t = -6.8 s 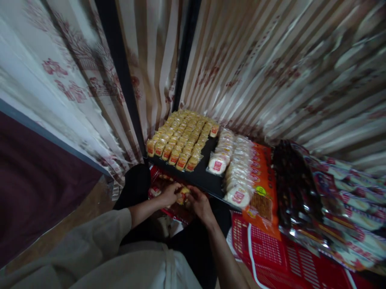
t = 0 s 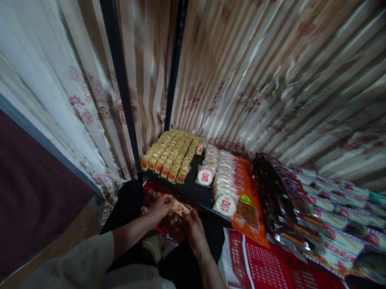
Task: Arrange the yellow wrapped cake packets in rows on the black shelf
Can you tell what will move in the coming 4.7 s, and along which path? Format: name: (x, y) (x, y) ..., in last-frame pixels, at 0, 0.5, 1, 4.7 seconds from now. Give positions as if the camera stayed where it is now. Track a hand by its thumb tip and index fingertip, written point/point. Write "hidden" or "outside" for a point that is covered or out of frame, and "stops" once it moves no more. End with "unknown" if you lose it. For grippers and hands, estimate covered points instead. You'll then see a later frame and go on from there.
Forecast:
yellow wrapped cake packet: (180, 208) (201, 181) (211, 150) (200, 149)
left hand: (174, 202)/(175, 200) (201, 183)/(206, 175) (207, 150)/(208, 151) (210, 168)/(212, 169)
right hand: (184, 211)/(184, 206) (202, 187)/(203, 176) (209, 153)/(212, 148) (211, 144)/(208, 147)

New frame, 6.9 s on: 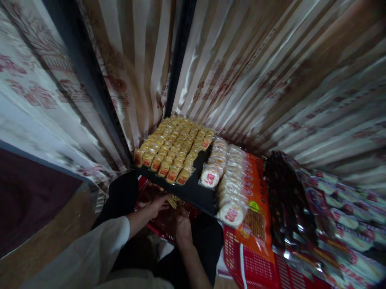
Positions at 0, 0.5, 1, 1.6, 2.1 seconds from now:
yellow wrapped cake packet: hidden (168, 212) (180, 215) (195, 214) (211, 199)

